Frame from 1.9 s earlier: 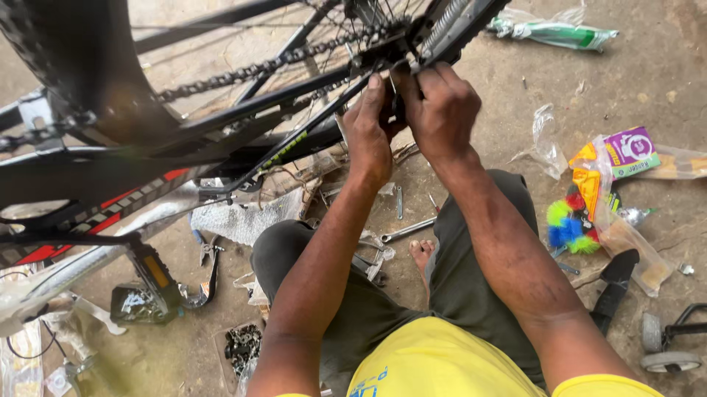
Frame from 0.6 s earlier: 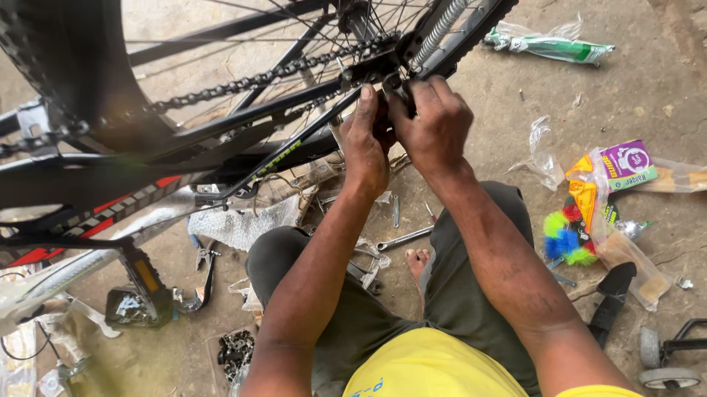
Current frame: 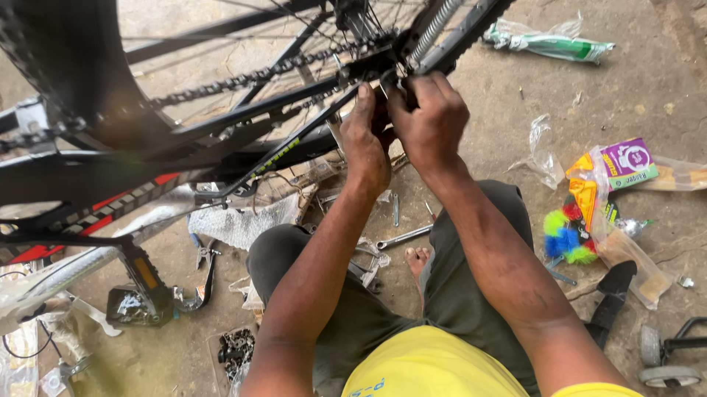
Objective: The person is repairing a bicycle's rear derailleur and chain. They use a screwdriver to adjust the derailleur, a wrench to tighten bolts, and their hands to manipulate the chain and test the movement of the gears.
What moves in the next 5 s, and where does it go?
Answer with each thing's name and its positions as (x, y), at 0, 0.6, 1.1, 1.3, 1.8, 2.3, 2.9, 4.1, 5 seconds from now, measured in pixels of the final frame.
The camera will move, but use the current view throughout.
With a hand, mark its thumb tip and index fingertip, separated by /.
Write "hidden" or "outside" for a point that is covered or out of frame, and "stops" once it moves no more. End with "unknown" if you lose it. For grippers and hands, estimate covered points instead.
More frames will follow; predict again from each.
silver socket wrench: (405, 236) (405, 236) (405, 236) (405, 236) (405, 236) (405, 236) (405, 236) (405, 236) (434, 173)
black foot peg with metal bracket: (390, 97) (384, 102) (392, 103) (391, 107) (403, 117) (403, 110) (397, 105) stops
left hand: (359, 93)/(388, 102) (357, 94)/(387, 101) (366, 99)/(398, 104) (368, 100)/(402, 109) (389, 105)/(400, 114) (396, 101)/(409, 112) (385, 109)/(400, 109) (395, 117)/(408, 119) (408, 116)/(411, 124)
right hand: (391, 84)/(404, 85) (380, 76)/(397, 89) (387, 88)/(393, 81) (398, 83)/(399, 88) (402, 90)/(407, 94) (403, 85)/(412, 89) (396, 82)/(407, 88) (394, 78)/(397, 96) (434, 167)/(433, 163)

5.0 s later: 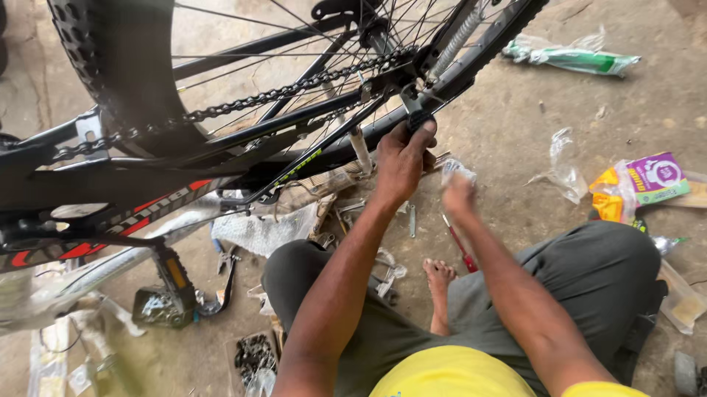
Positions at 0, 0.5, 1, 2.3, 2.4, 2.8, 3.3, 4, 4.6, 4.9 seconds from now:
silver socket wrench: (458, 177) (510, 68) (442, 102) (500, 56) (499, 54) (471, 83) (460, 87) (504, 54) (505, 51) (430, 93)
right hand: (449, 180)/(448, 176) (449, 95)/(461, 74) (442, 118)/(439, 116) (440, 100)/(461, 87) (438, 97)/(456, 85) (437, 112)/(459, 95) (432, 107)/(452, 94) (445, 106)/(482, 94) (450, 106)/(483, 83) (430, 100)/(429, 107)

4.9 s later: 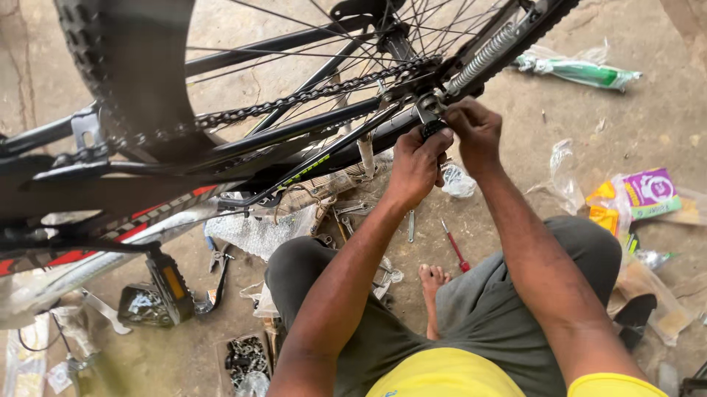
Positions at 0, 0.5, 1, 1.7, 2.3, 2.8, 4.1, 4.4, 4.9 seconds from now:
silver socket wrench: (458, 110) (477, 110) (535, 79) (541, 79) (507, 95) (507, 102) (548, 128) (496, 120) (481, 99)
black foot peg with metal bracket: (433, 122) (437, 125) (436, 127) (437, 128) (442, 131) (446, 130) (442, 130) (439, 125) (446, 128)
left hand: (448, 131)/(447, 146) (452, 131)/(453, 145) (452, 134)/(451, 148) (453, 136)/(453, 153) (458, 139)/(456, 152) (462, 136)/(458, 153) (459, 135)/(454, 149) (457, 134)/(451, 150) (464, 138)/(458, 150)
right hand: (450, 112)/(446, 117) (461, 101)/(461, 105) (461, 111)/(494, 86) (458, 111)/(496, 94) (459, 112)/(490, 98) (473, 121)/(516, 101) (583, 111)/(545, 127) (507, 118)/(484, 129) (493, 93)/(469, 111)

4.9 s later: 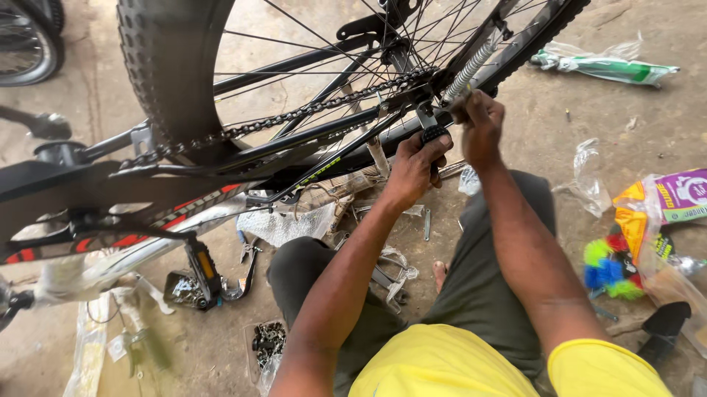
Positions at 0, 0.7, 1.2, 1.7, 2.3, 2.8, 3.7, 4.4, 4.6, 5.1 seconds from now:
silver socket wrench: (468, 101) (475, 94) (455, 115) (474, 112) (491, 111) (477, 90) (355, 136) (511, 95) (509, 92) (484, 159)
black foot peg with metal bracket: (432, 129) (428, 122) (425, 130) (415, 134) (420, 138) (415, 134) hidden (420, 144) stops
left hand: (447, 139)/(444, 150) (443, 125)/(431, 134) (441, 146)/(426, 125) (430, 146)/(427, 138) (427, 135)/(429, 131) (415, 119)/(424, 129) (412, 164)/(406, 158) (394, 137)/(412, 129) (392, 132)/(414, 124) (397, 127)/(416, 124)
right hand: (478, 95)/(458, 113) (492, 100)/(474, 115) (440, 120)/(449, 122) (463, 125)/(477, 124) (498, 127)/(525, 103) (479, 106)/(524, 82) (356, 135)/(353, 123) (555, 79)/(538, 74) (532, 84)/(510, 79) (469, 152)/(470, 137)

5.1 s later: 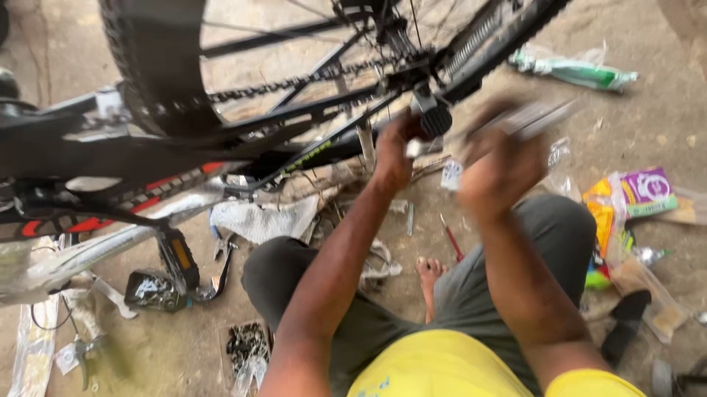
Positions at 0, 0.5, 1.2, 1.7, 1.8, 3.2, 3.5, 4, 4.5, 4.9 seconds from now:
silver socket wrench: (506, 126) (501, 97) (384, 157) (446, 225) stops
black foot peg with metal bracket: (433, 116) (433, 116) (433, 116) (434, 105) (436, 100) (431, 104) (433, 101) (434, 104) (440, 99) (433, 102)
left hand: (404, 107)/(421, 107) (416, 93)/(440, 98) (395, 114)/(423, 97) (398, 105)/(438, 109) (398, 103)/(433, 104) (405, 92)/(424, 86) (395, 88)/(411, 102) (398, 90)/(422, 88) (405, 96)/(428, 94) (407, 93)/(440, 90)
right hand: (500, 111)/(501, 97) (558, 87)/(541, 83) (326, 197)/(310, 190) (426, 99)/(446, 102) (428, 96)/(445, 103) (426, 100)/(435, 98) (426, 127)/(424, 113) (439, 120)/(437, 126) (446, 120)/(441, 96) (435, 122)/(439, 133)

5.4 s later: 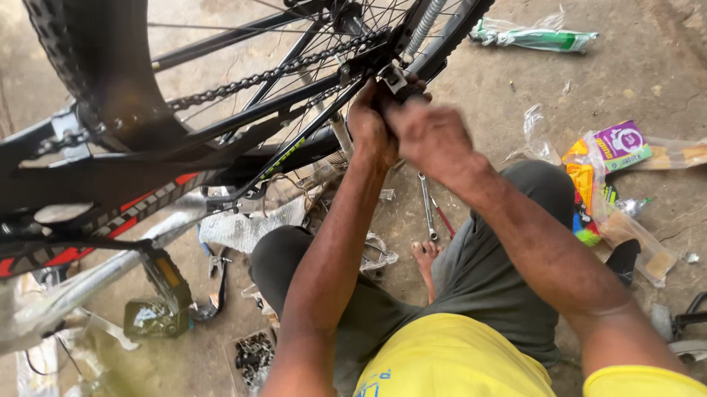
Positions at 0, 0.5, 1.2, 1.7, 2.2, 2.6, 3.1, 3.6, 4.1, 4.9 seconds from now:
black foot peg with metal bracket: (398, 88) (397, 87) (401, 88) (402, 92) (411, 100) (464, 149) (402, 134) (390, 154) stops
small metal axle nut: hidden hidden hidden hidden hidden (390, 131) (388, 115) (386, 97) (384, 76) (393, 85)
left hand: (366, 87)/(394, 80) (367, 84)/(395, 76) (373, 84)/(400, 76) (374, 89)/(393, 79) (371, 91)/(403, 82) (370, 103)/(393, 101) (392, 112)/(401, 110) (369, 93)/(384, 100) (367, 88)/(384, 107) (368, 86)/(389, 88)
right hand: (399, 110)/(392, 92) (404, 107)/(402, 110) (407, 102)/(406, 109) (411, 99)/(424, 82) (416, 107)/(424, 108) (455, 144)/(464, 140) (392, 133)/(395, 129) (400, 81)/(396, 83) (390, 83)/(392, 76) (394, 95)/(401, 86)

